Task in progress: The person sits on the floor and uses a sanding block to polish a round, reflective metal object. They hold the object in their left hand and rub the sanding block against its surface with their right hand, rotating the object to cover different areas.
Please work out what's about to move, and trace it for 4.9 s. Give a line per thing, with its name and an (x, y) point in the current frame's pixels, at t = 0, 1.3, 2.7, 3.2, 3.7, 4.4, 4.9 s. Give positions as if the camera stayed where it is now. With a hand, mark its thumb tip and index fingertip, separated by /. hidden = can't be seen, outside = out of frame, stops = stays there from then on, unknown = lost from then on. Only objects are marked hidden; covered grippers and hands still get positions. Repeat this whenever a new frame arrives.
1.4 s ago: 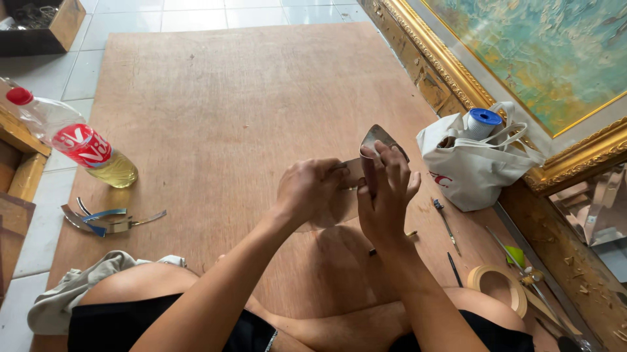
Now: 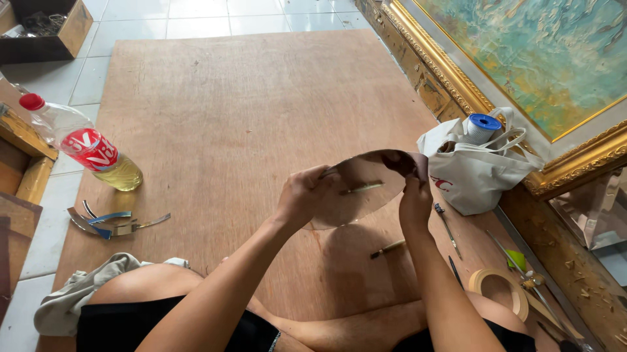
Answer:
round mirror disc: (359, 190) (356, 191) (331, 190) (329, 218) (329, 208) (341, 195) (350, 197)
folded brown sandpaper: (419, 167) (418, 164) (404, 178) (393, 188) (397, 185) (378, 148) (400, 160)
left hand: (331, 181)/(336, 175) (333, 182)/(339, 178) (308, 166)/(316, 161) (286, 183)/(284, 183) (299, 171)/(299, 171) (338, 176)/(341, 170) (336, 178)/(338, 177)
right hand: (411, 179)/(408, 176) (404, 171)/(416, 152) (399, 182)/(393, 184) (395, 184)/(394, 186) (396, 181)/(391, 181) (361, 188)/(355, 154) (390, 169)/(396, 141)

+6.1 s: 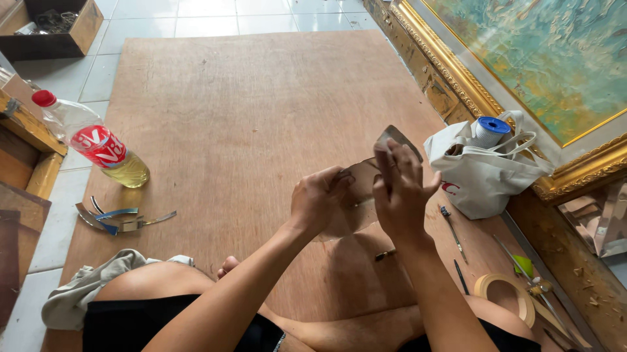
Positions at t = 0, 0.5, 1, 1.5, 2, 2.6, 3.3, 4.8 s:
round mirror disc: (357, 198) (359, 195) (338, 208) (342, 206) (347, 205) (351, 203) (359, 200) (361, 202)
folded brown sandpaper: (396, 150) (409, 152) (366, 153) (373, 149) (374, 155) (399, 153) (417, 165) (414, 157)
left hand: (347, 182)/(350, 179) (329, 199)/(335, 191) (337, 183)/(338, 182) (345, 183)/(339, 189) (348, 186)/(344, 190) (346, 186)/(343, 185) (346, 187)/(344, 191) (354, 192)/(350, 193)
right hand: (379, 179)/(379, 143) (392, 180)/(391, 147) (349, 198)/(338, 160) (355, 190)/(348, 156) (357, 194)/(348, 162) (383, 180)/(388, 147) (402, 172)/(416, 153) (396, 177)/(406, 145)

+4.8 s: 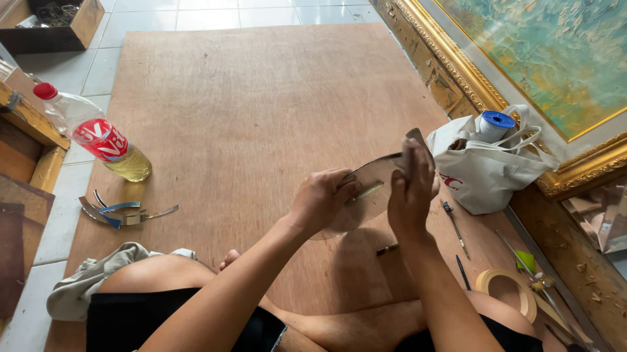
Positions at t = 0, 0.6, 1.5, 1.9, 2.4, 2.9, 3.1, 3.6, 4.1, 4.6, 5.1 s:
round mirror disc: (362, 197) (351, 201) (353, 201) (358, 196) (357, 195) (358, 197) (344, 202) (348, 202) (350, 202) (354, 200) (355, 200)
folded brown sandpaper: (416, 152) (387, 151) (395, 146) (404, 145) (403, 145) (402, 153) (373, 153) (377, 154) (381, 154) (394, 151) (394, 151)
left hand: (355, 187)/(352, 188) (354, 187)/(355, 186) (351, 185)/(350, 185) (351, 186)/(345, 188) (343, 197)/(348, 187) (350, 187)/(353, 179) (346, 185)/(349, 178) (350, 188)/(356, 183) stops
right hand: (397, 172)/(408, 140) (365, 198)/(361, 158) (364, 179)/(373, 147) (379, 166)/(388, 137) (376, 172)/(383, 141) (388, 169)/(397, 143) (351, 192)/(350, 159) (352, 190)/(352, 160) (355, 192)/(353, 167) (368, 183)/(372, 158) (368, 179)/(371, 154)

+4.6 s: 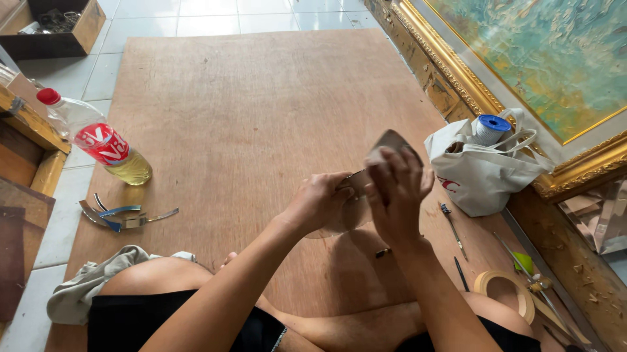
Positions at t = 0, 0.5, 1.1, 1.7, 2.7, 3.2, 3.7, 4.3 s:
folded brown sandpaper: (392, 154) (391, 153) (386, 153) (401, 152) (400, 151) (401, 151) (389, 153) (407, 155)
left hand: (350, 191)/(358, 181) (349, 191)/(355, 179) (343, 192)/(351, 188) (343, 193)/(352, 182) (343, 194)/(355, 182) (334, 195)/(345, 182) (350, 194)/(356, 186) (347, 193)/(353, 187)
right hand: (367, 185)/(371, 160) (366, 181)/(369, 156) (363, 183)/(366, 157) (389, 168)/(397, 146) (381, 174)/(386, 148) (384, 171)/(388, 144) (362, 184)/(366, 155) (399, 160)/(410, 143)

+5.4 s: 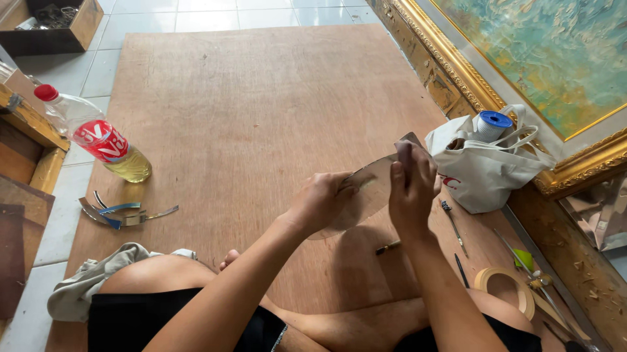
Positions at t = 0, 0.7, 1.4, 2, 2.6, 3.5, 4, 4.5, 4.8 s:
folded brown sandpaper: (408, 154) (392, 152) (400, 149) (415, 155) (412, 155) (401, 148) (400, 149) (372, 151) (394, 145)
left hand: (350, 189)/(356, 188) (353, 189)/(356, 187) (349, 191)/(354, 186) (346, 193)/(350, 186) (353, 195)/(354, 191) (356, 196)/(357, 190) (359, 195)/(353, 197) (356, 193)/(351, 202) (362, 198)/(357, 200)
right hand: (397, 160)/(405, 142) (366, 184)/(368, 158) (385, 158)/(390, 141) (415, 155)/(412, 140) (409, 156)/(407, 137) (401, 148)/(399, 137) (384, 158)/(387, 133) (346, 182)/(347, 151) (377, 166)/(376, 134)

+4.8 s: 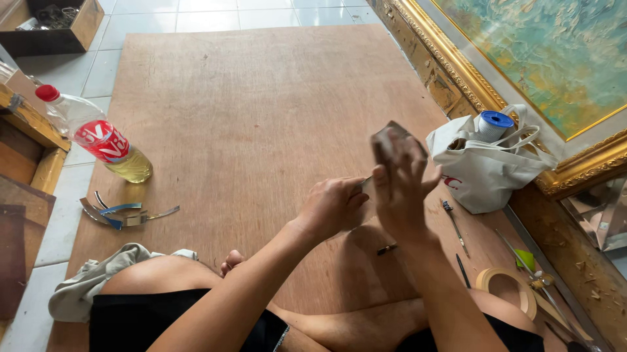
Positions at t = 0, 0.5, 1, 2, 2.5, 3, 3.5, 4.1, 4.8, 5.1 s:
round mirror disc: (365, 198) (352, 215) (369, 199) (349, 209) (351, 201) (347, 200) (346, 201) (343, 196) (341, 201) (354, 195)
folded brown sandpaper: (396, 145) (368, 154) (399, 146) (382, 156) (404, 163) (383, 153) (376, 153) (393, 155) (376, 149) (409, 157)
left hand: (364, 198)/(359, 200) (355, 198)/(353, 204) (362, 200)/(364, 196) (353, 198)/(354, 196) (347, 189)/(349, 180) (354, 185)/(357, 179) (348, 183)/(353, 176) (343, 183)/(351, 173) (346, 183)/(349, 176) (344, 179)/(345, 176)
right hand: (378, 166)/(377, 134) (348, 186)/(344, 153) (391, 162)/(398, 132) (360, 182)/(357, 151) (405, 167)/(402, 157) (363, 175)/(365, 150) (358, 180)/(354, 153) (384, 166)/(388, 143) (360, 179)/(363, 148) (404, 163)/(411, 144)

